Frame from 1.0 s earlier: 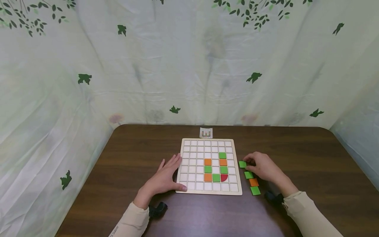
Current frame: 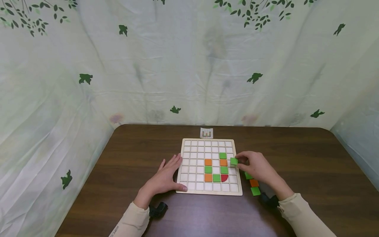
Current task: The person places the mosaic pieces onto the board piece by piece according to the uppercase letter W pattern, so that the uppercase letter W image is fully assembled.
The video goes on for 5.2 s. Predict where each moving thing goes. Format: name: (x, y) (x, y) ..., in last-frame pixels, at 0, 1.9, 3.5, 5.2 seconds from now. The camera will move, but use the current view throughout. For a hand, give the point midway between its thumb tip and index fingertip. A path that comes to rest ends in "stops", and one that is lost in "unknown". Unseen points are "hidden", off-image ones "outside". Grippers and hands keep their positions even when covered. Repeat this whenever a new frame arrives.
green square tile: (234, 161) (205, 170) (200, 177) (200, 177)
right hand: (230, 163) (201, 172) (195, 177) (230, 169)

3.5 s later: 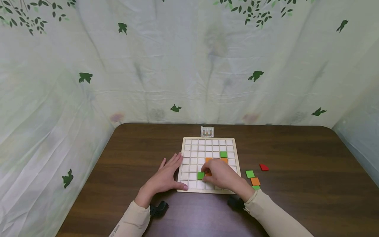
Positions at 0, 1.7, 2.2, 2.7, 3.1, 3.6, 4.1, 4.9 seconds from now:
red quarter-circle tile: (264, 168) (264, 168) (264, 168) (264, 168) (264, 166) (264, 167) (263, 166) (256, 165)
right hand: (196, 176) (230, 168) (246, 167) (255, 166) (255, 166) (256, 168) (255, 169) (249, 167)

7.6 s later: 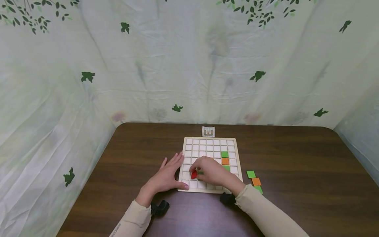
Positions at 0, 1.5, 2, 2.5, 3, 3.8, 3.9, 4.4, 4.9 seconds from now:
right hand: (188, 174) (186, 175) (185, 176) (187, 175) (195, 169) (232, 163) (235, 163) (244, 166) (244, 171)

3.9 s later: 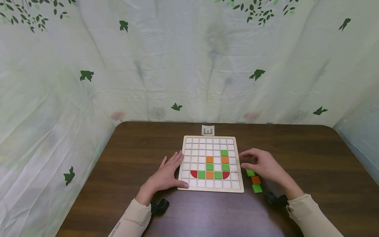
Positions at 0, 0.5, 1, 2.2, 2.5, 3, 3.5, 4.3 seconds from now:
green square tile: (250, 173) (250, 173) (250, 173) (250, 169) (250, 167) (244, 164) (232, 165) (212, 165)
right hand: (235, 161) (244, 165) (244, 170) (245, 170) (245, 168) (239, 165) (228, 166) (207, 167)

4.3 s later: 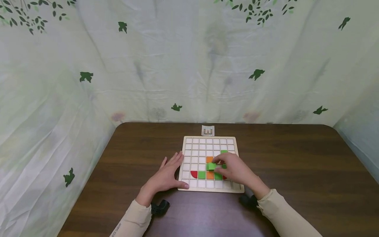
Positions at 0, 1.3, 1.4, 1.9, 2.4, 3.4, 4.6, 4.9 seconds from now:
green square tile: (212, 166) (195, 167) stops
right hand: (207, 167) (191, 167) (190, 167) (190, 167) (189, 166) (210, 162) (248, 173) (250, 178)

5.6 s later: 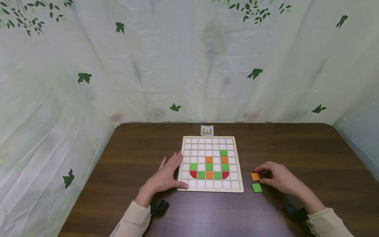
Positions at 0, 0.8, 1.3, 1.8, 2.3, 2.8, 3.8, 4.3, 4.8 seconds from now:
orange square tile: (255, 176) (253, 173) (246, 169) (237, 166) (226, 164) (216, 161) (201, 159) (198, 158) (194, 158)
right hand: (251, 177) (248, 174) (242, 171) (233, 167) (222, 165) (212, 163) (197, 159) (193, 158) (190, 158)

